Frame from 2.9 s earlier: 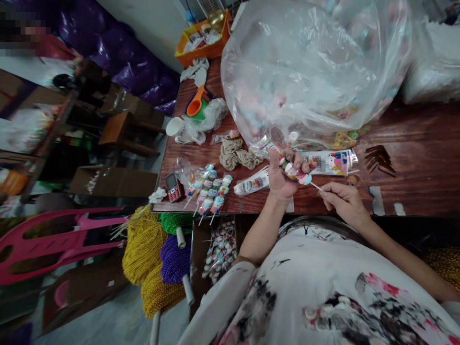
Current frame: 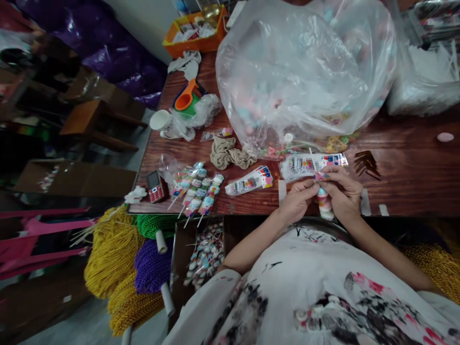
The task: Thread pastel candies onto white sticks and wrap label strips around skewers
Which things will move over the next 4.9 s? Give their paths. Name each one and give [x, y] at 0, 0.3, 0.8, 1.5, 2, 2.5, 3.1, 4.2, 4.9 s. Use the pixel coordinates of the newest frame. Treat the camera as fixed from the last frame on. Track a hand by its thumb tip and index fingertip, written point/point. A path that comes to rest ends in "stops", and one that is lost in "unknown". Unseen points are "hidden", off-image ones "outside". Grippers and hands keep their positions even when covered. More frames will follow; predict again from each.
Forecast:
wrapped pastel candy skewer: [323, 198] [318, 202] [308, 219] [324, 213] [316, 196] [321, 200] [316, 202] [309, 238] [329, 180]
gold twist tie: hidden hidden hidden hidden [367, 168] [364, 176] [330, 187] [335, 249] [330, 212]
left hand: [323, 187]/[325, 189] [329, 189]/[323, 200] [330, 210]/[321, 218] [333, 217]/[326, 223] [326, 189]/[326, 192] [334, 190]/[333, 193] [330, 193]/[325, 200] [335, 259]/[331, 252] [331, 221]/[325, 220]
right hand: [322, 182]/[322, 181] [324, 178]/[329, 181] [331, 203]/[321, 205] [341, 211]/[336, 217] [374, 172]/[370, 172] [370, 183]/[367, 186] [331, 193]/[334, 183] [347, 247]/[338, 249] [333, 176]/[334, 184]

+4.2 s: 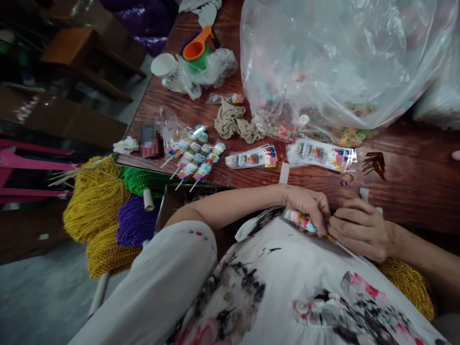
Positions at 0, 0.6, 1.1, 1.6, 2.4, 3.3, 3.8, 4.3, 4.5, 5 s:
wrapped pastel candy skewer: [304, 222] [340, 168] [343, 152] [312, 186] hidden hidden hidden hidden hidden hidden
wrapped pastel candy skewer: [208, 163] [208, 163] [208, 163] [208, 163] [208, 163] [215, 161] [203, 180] [305, 195] [328, 206] [308, 180]
gold twist tie: [328, 237] [334, 200] [339, 167] hidden hidden hidden hidden hidden hidden hidden
left hand: [330, 245]/[324, 239] [330, 211]/[323, 209] [324, 148]/[342, 147] [300, 199]/[308, 165] [205, 187]/[194, 184] [208, 189]/[214, 187] [185, 191]/[194, 168] [303, 192]/[304, 193] [317, 198]/[319, 193] [319, 181]/[328, 177]
right hand: [340, 237]/[330, 238] [345, 166]/[344, 174] [347, 174]/[338, 173] [289, 195]/[290, 201] [299, 195]/[295, 194] [216, 184]/[207, 182] [194, 184]/[193, 189] [301, 171]/[300, 176] [343, 158]/[341, 160] [332, 165]/[329, 149]

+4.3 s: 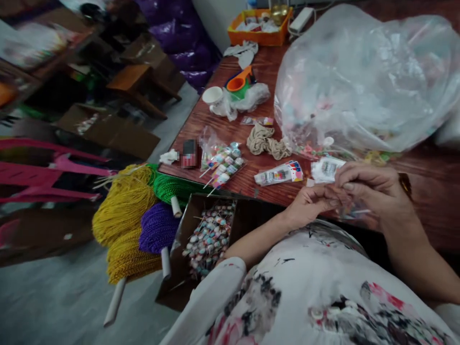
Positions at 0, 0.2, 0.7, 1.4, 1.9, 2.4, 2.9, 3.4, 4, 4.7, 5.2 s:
wrapped pastel candy skewer: [345, 206] [365, 219] [344, 191] [328, 191] [325, 201] [320, 214] hidden hidden [335, 197] [340, 202] [355, 198]
gold twist tie: hidden hidden hidden hidden hidden hidden hidden hidden [389, 191] [386, 195] [372, 195]
left hand: [344, 203]/[340, 204] [352, 210]/[351, 206] [355, 194]/[362, 191] [335, 171]/[342, 172] [332, 191]/[333, 201] [337, 203]/[329, 212] [332, 201]/[329, 208] [342, 213]/[339, 217] [343, 196]/[341, 195] [349, 197]/[345, 200] [356, 198]/[359, 201]
right hand: [343, 183]/[341, 188] [377, 173]/[374, 176] [372, 179]/[371, 165] [336, 191]/[337, 182] [333, 186]/[333, 188] [342, 203]/[332, 198] [339, 200]/[335, 202] [349, 210]/[344, 213] [399, 201]/[391, 195] [387, 201]/[383, 201] [366, 207]/[356, 196]

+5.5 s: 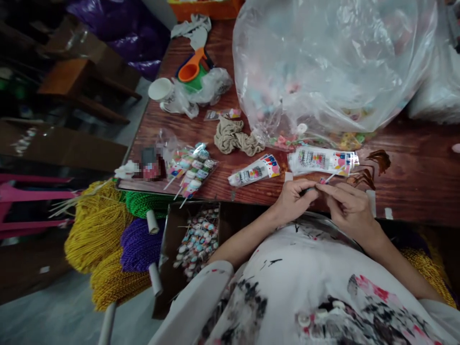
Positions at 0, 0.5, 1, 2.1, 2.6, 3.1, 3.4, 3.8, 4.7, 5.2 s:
wrapped pastel candy skewer: [315, 192] [313, 198] [317, 213] [299, 237] [295, 239] [313, 213] [310, 229] [312, 220] [310, 199] [306, 206]
gold twist tie: [339, 186] [320, 190] [324, 204] [321, 234] [316, 242] [317, 236] [317, 232] [317, 224] [314, 195] [313, 198]
left hand: [321, 194]/[325, 195] [325, 190]/[325, 193] [334, 212]/[329, 212] [314, 261]/[331, 245] [310, 257]/[329, 231] [329, 220]/[326, 206] [311, 241]/[321, 234] [317, 227]/[322, 221] [315, 209]/[318, 188] [310, 193]/[313, 199]
right hand: [331, 195]/[316, 188] [328, 198]/[330, 196] [326, 212]/[332, 215] [339, 256]/[322, 257] [333, 241]/[320, 256] [322, 218]/[319, 223] [320, 222]/[322, 229] [326, 215]/[323, 219] [319, 197]/[314, 196] [316, 202]/[309, 201]

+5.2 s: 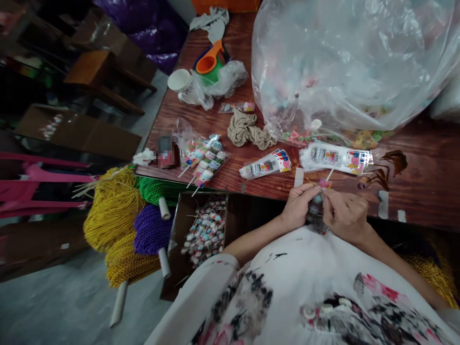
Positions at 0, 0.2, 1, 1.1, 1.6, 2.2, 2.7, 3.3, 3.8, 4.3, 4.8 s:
wrapped pastel candy skewer: [317, 201] [320, 202] [328, 231] [330, 232] [332, 236] [330, 223] [326, 212] [316, 215] [314, 219] [315, 221] [327, 166]
gold twist tie: [325, 194] [325, 195] [343, 222] [345, 221] hidden hidden hidden hidden hidden hidden [350, 173]
left hand: [323, 188]/[324, 194] [324, 190]/[326, 195] [344, 228]/[338, 224] [346, 230]/[340, 226] [349, 236]/[344, 228] [347, 227]/[344, 224] [344, 213]/[338, 208] [335, 196]/[335, 193] [338, 202]/[332, 201] [338, 203]/[331, 201] [326, 182]/[326, 179]
right hand: [327, 198]/[321, 196] [330, 203]/[327, 205] [356, 224]/[346, 234] [360, 227]/[349, 238] [356, 227]/[345, 233] [341, 216]/[348, 226] [336, 209]/[339, 216] [344, 204]/[337, 205] [346, 213]/[337, 212] [339, 212]/[336, 215] [352, 174]/[348, 179]

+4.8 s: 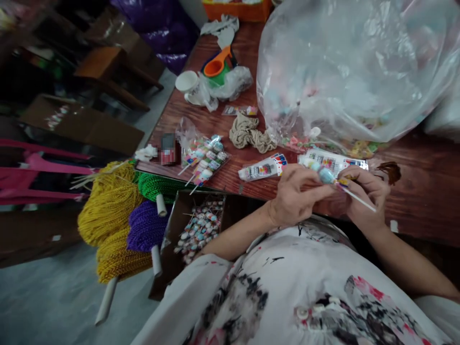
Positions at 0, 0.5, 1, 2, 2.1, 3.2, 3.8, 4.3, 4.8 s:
wrapped pastel candy skewer: [322, 173] [318, 195] [318, 218] [298, 206] [309, 193] hidden hidden hidden hidden
gold twist tie: [344, 181] [331, 193] [318, 205] [313, 187] [312, 185] hidden hidden hidden hidden
left hand: [320, 189]/[321, 185] [302, 157]/[312, 177] [327, 194]/[328, 219] [298, 165]/[331, 166] [317, 190]/[325, 166] [268, 184]/[272, 176] [268, 165]/[269, 164] [269, 171]/[269, 171] [200, 190]/[192, 188]
right hand: [346, 182]/[341, 187] [325, 206]/[322, 207] [324, 213]/[319, 216] [321, 191]/[313, 193] [321, 184]/[317, 189] [310, 199]/[306, 200] [401, 189]/[394, 185] [429, 170]/[425, 163] [318, 186]/[313, 186]

